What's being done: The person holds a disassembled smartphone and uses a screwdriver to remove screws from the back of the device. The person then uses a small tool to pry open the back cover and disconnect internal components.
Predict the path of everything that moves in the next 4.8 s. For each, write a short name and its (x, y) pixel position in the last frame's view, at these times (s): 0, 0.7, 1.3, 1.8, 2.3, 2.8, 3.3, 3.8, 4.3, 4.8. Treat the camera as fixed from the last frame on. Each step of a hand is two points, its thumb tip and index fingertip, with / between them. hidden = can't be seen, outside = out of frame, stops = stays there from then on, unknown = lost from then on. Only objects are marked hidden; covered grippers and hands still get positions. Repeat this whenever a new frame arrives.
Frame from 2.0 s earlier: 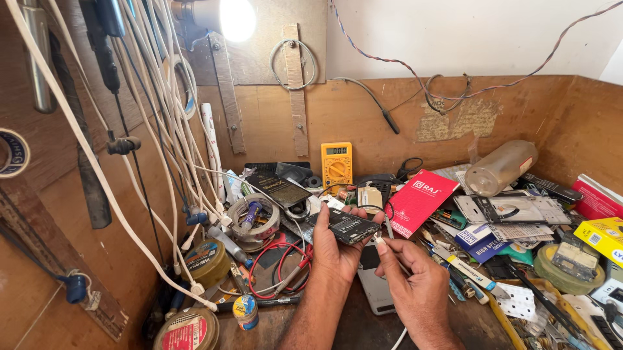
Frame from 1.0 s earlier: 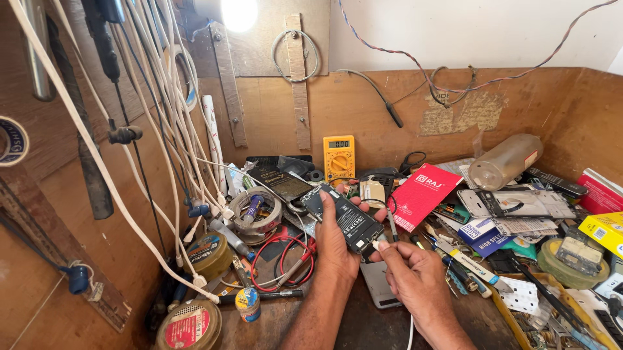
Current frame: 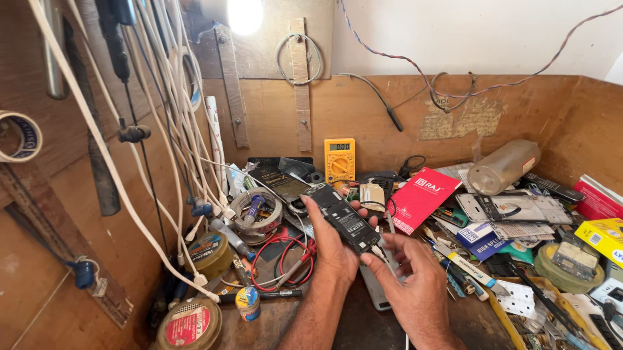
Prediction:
black smartphone with exposed battery: (343, 218) (371, 209) (370, 220) stops
white charging cable: (391, 272) (407, 304) (402, 299) (403, 300) (402, 300) (398, 303) stops
left hand: (301, 200)/(343, 193) (355, 212)/(358, 197) (355, 217)/(356, 200) (354, 218)/(354, 203) stops
right hand: (367, 258)/(386, 237) (398, 242)/(398, 239) (409, 238)/(395, 244) (407, 238)/(396, 244) (405, 239)/(396, 244) (408, 238)/(398, 238) (410, 239)/(400, 238) (408, 240)/(398, 240) (406, 240)/(396, 244) (406, 240)/(395, 247)

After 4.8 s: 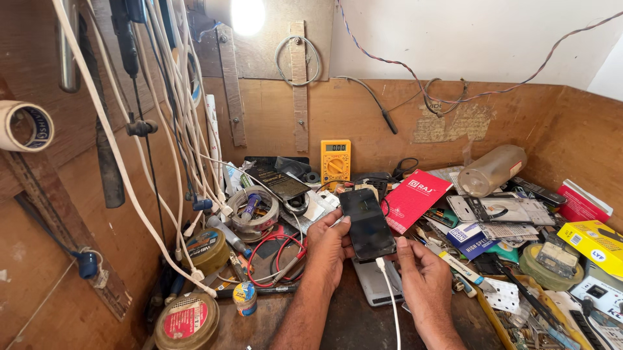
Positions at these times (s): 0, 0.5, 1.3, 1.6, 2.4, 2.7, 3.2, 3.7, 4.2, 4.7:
black smartphone with exposed battery: (367, 225) (366, 223) (360, 223) (353, 222) (349, 224) (359, 225) stops
white charging cable: (393, 302) (392, 302) (374, 305) (369, 306) (356, 306) (365, 308) stops
left hand: (348, 218)/(351, 206) (347, 218)/(351, 206) (343, 220)/(347, 206) (341, 220)/(345, 206) (321, 201)/(358, 203) (335, 202)/(366, 202) (329, 203)/(367, 204) (359, 215)/(362, 204) (360, 213)/(364, 204) (348, 206)/(363, 205)

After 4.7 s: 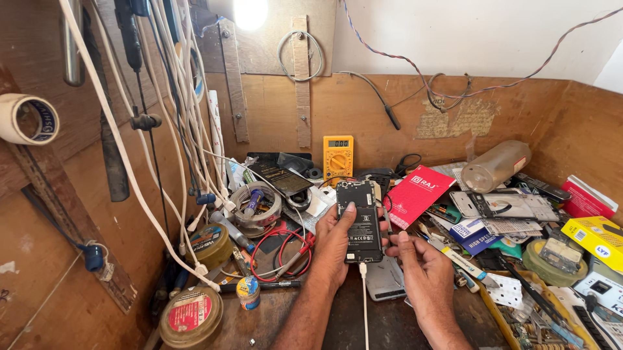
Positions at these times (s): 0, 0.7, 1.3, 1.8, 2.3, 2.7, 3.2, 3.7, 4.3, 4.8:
left hand: (352, 202)/(367, 201) (338, 204)/(372, 200) stops

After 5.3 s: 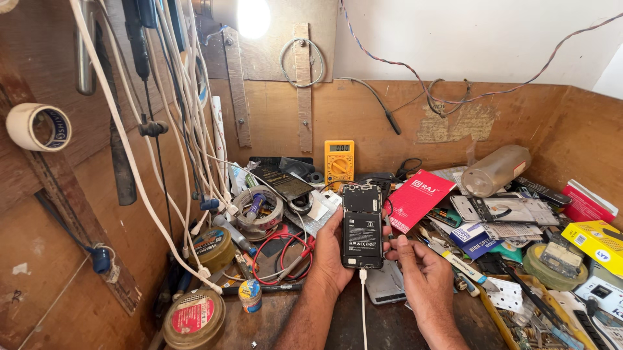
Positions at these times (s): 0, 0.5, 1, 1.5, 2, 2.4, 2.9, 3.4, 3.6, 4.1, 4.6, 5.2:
left hand: (338, 205)/(374, 203) (337, 206)/(373, 204) (338, 205)/(374, 203) (324, 202)/(375, 206) (342, 209)/(374, 209) (348, 210)/(375, 213) (346, 212)/(381, 217) (345, 212)/(376, 212) stops
right hand: (401, 240)/(389, 250) (401, 239)/(390, 249) (400, 239)/(388, 250) (384, 250)/(392, 242) (372, 258)/(376, 250) (372, 263)/(374, 251) (374, 272)/(370, 256) (376, 270)/(373, 255) (376, 269)/(373, 255) (375, 261)/(375, 249) (379, 253)/(382, 242) (378, 248)/(382, 240)

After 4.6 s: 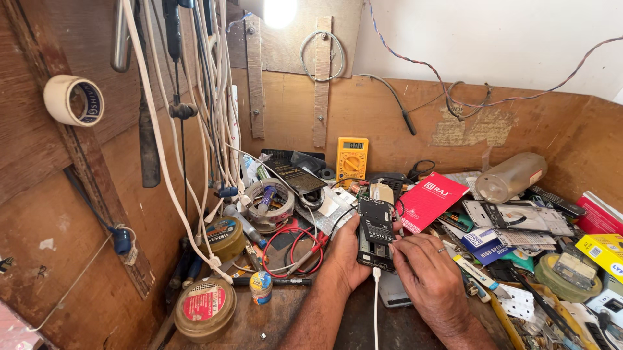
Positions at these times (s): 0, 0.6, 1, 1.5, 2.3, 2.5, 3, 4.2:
black smartphone with exposed battery: (376, 234) (376, 234) (376, 231) (373, 225) (373, 226) (374, 226) (363, 223) (365, 159)
white charging cable: (376, 307) (380, 307) (377, 308) (379, 307) (402, 304) (400, 304) (371, 304) (357, 291)
left hand: (359, 211)/(387, 214) (361, 213)/(388, 214) (357, 205)/(391, 210) (373, 210)/(384, 205) (381, 213)/(375, 202) (385, 218)/(378, 203) (345, 203)/(374, 204) (378, 150)/(379, 147)
right hand: (395, 253)/(398, 243) (393, 249)/(398, 241) (396, 249)/(401, 244) (402, 247)/(409, 245) (406, 246)/(412, 247) (407, 246)/(412, 247) (412, 242)/(418, 244) (372, 235)/(374, 248)

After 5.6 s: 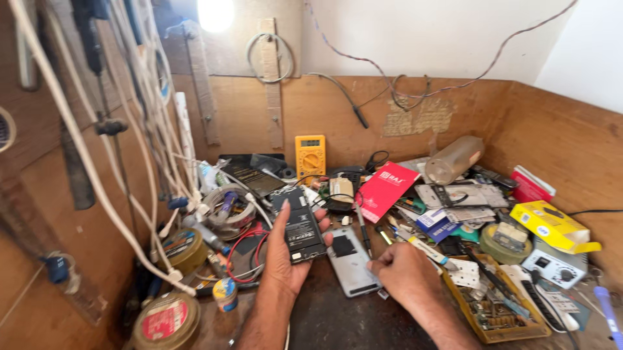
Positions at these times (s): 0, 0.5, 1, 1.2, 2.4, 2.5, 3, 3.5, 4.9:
black smartphone with exposed battery: (299, 225) (298, 224) (300, 224) (301, 224) (311, 226) (312, 227) (316, 230) (320, 234) (333, 240)
silver phone back cover: (351, 262) (385, 244) (435, 231) (436, 230) (422, 225) stops
small SIM card tray: hidden hidden (383, 274) (383, 274) (435, 232) (438, 233) (438, 233) hidden hidden
left hand: (283, 206)/(306, 204) (282, 203)/(306, 202) (287, 204)/(309, 203) (288, 204)/(309, 204) (281, 206)/(320, 204) (283, 210)/(321, 203) (293, 211)/(322, 204) (296, 213)/(328, 208) (336, 238)/(339, 216)
right hand: (369, 266)/(382, 271) (408, 251)/(416, 255) (455, 244)/(467, 250) (455, 242)/(467, 246) (443, 232)/(448, 230) (447, 231)/(449, 227) (378, 295)/(393, 295) (434, 239)/(442, 240) (394, 242)/(404, 240)

